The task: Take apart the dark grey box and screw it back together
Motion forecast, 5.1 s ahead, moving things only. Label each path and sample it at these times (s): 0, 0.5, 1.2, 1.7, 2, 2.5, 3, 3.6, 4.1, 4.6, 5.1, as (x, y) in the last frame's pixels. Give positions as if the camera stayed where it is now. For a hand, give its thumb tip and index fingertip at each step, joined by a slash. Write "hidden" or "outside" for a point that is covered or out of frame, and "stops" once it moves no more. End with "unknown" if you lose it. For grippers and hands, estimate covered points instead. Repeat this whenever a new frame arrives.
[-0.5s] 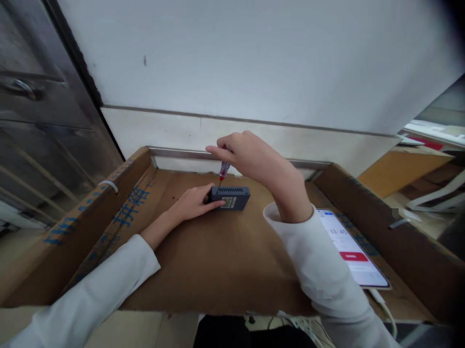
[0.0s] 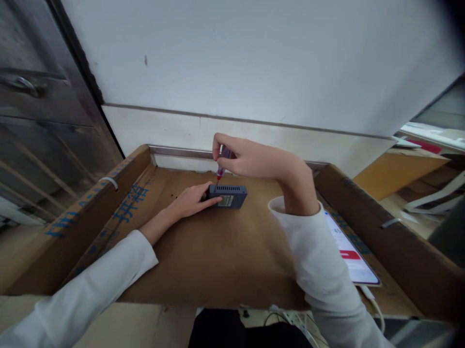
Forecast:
purple and red screwdriver: (222, 164) (220, 166) (224, 167) (272, 115) (255, 175) (252, 177) (260, 175) (259, 177) (257, 176) (257, 176) (252, 172)
left hand: (221, 199)/(210, 197) (220, 198)/(210, 197) (220, 200)/(210, 197) (219, 201)/(219, 189) (220, 204)/(222, 192) (217, 213)/(218, 189) (218, 213)/(219, 186) (211, 196)/(216, 181) (174, 194)/(176, 190) (172, 196)/(173, 193) (177, 194)/(174, 194)
right hand: (222, 162)/(220, 162) (222, 162)/(223, 165) (223, 170)/(224, 172) (276, 117)/(267, 118) (253, 173)/(249, 170) (247, 176)/(247, 174) (255, 175)/(255, 172) (255, 176)/(254, 174) (254, 176)/(253, 173) (254, 175)/(252, 174) (250, 170)/(248, 171)

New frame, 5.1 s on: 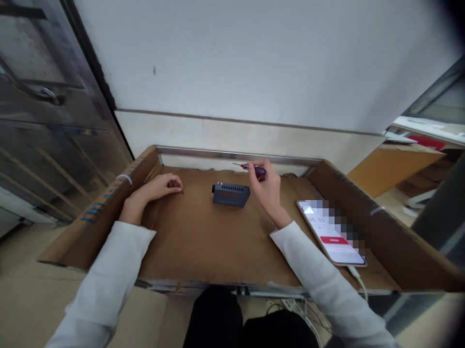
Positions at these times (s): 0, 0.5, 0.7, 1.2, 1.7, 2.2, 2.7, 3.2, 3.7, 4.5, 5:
purple and red screwdriver: (252, 168) (243, 170) (243, 168) (246, 174) (244, 176) (240, 177) (242, 176) (236, 156) (228, 158) (225, 158) (224, 159)
small black screw: (182, 189) (200, 185) (206, 177) (210, 178) (210, 178) (212, 180) (214, 177) (216, 176) (217, 177) hidden hidden
left hand: (184, 190)/(181, 190) (200, 184)/(196, 185) (203, 179)/(201, 178) (206, 180)/(205, 177) (208, 181)/(207, 177) (210, 182)/(207, 179) (212, 184)/(212, 177) (227, 200)/(223, 192) (227, 201)/(222, 193) stops
right hand: (250, 167)/(249, 168) (243, 170)/(243, 170) (250, 165)/(246, 167) (256, 171)/(252, 173) (250, 173)/(247, 175) (244, 176)/(242, 177) (247, 173)/(245, 173) (233, 147)/(239, 153) (219, 151)/(227, 155) (209, 141)/(231, 153) (208, 142)/(223, 152)

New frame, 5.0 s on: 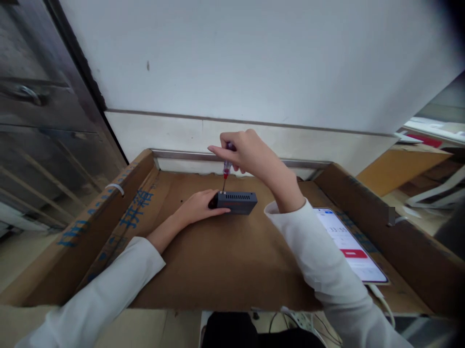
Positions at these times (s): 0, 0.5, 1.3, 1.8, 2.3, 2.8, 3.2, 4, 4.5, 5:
purple and red screwdriver: (227, 165) (234, 165) (230, 164) (238, 168) (235, 167) (231, 165) (232, 167) (229, 167) (231, 168) (223, 166)
right hand: (210, 147)/(227, 158) (230, 153)/(232, 161) (226, 155)/(223, 151) (240, 166)/(233, 169) (224, 152)/(243, 168) (224, 155)/(231, 165) (220, 142)/(232, 158) (225, 144)/(234, 163) (223, 150)/(239, 166) (215, 152)/(221, 161)

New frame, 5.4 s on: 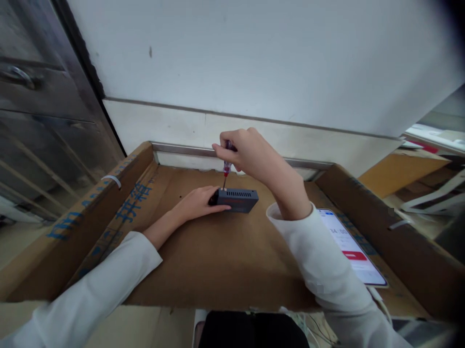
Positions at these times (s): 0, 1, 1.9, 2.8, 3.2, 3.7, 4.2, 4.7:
dark grey box: (236, 200) (237, 214) stops
purple and red screwdriver: (228, 162) (270, 170) (234, 204) (236, 202) (236, 201) (240, 196) (264, 171) (276, 168)
small black screw: (180, 196) (181, 199) (203, 187) (210, 189) (210, 186) (210, 189) (228, 184) (261, 201)
left hand: (230, 208)/(223, 199) (183, 198)/(180, 197) (206, 181)/(203, 187) (210, 185)/(207, 190) (210, 183)/(210, 185) (211, 184)/(208, 187) (215, 186)/(217, 181) (218, 205)/(226, 190)
right hand: (216, 149)/(230, 162) (264, 172)/(271, 169) (236, 211)/(238, 215) (232, 209)/(238, 212) (231, 206)/(237, 208) (235, 199)/(246, 196) (274, 166)/(276, 166) (277, 149)/(281, 163)

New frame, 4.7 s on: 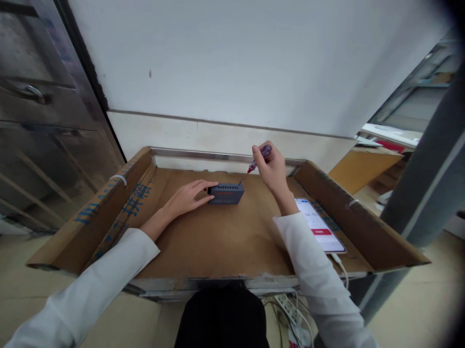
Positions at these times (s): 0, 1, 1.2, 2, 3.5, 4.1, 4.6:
right hand: (254, 148)/(259, 159) (254, 144)/(245, 142) (253, 147)/(244, 140) (245, 147)/(248, 153) (240, 156)/(253, 166) (250, 162)/(252, 160) (240, 154)/(255, 164)

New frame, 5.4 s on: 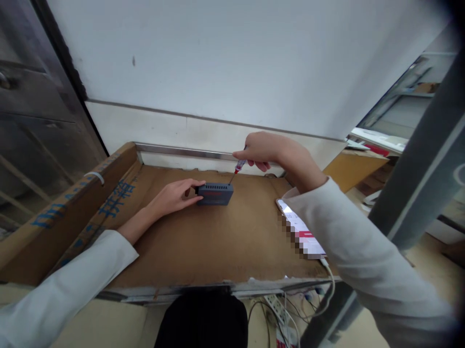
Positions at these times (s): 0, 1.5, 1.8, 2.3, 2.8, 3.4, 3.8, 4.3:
purple and red screwdriver: (240, 164) (240, 165) (242, 165) (244, 163) (251, 191) hidden hidden hidden
left hand: (202, 197)/(203, 185) (201, 199)/(199, 184) (201, 199)/(200, 183) (200, 198)/(204, 185) (200, 198)/(200, 180) (199, 190)/(202, 188) (202, 212)/(205, 190) (194, 182)/(195, 191)
right hand: (235, 158)/(250, 168) (237, 160)/(251, 169) (231, 154)/(252, 163) (245, 159)/(260, 169) (251, 190)/(253, 189) (219, 188)/(218, 191) (216, 215)/(217, 190) (225, 180)/(225, 187)

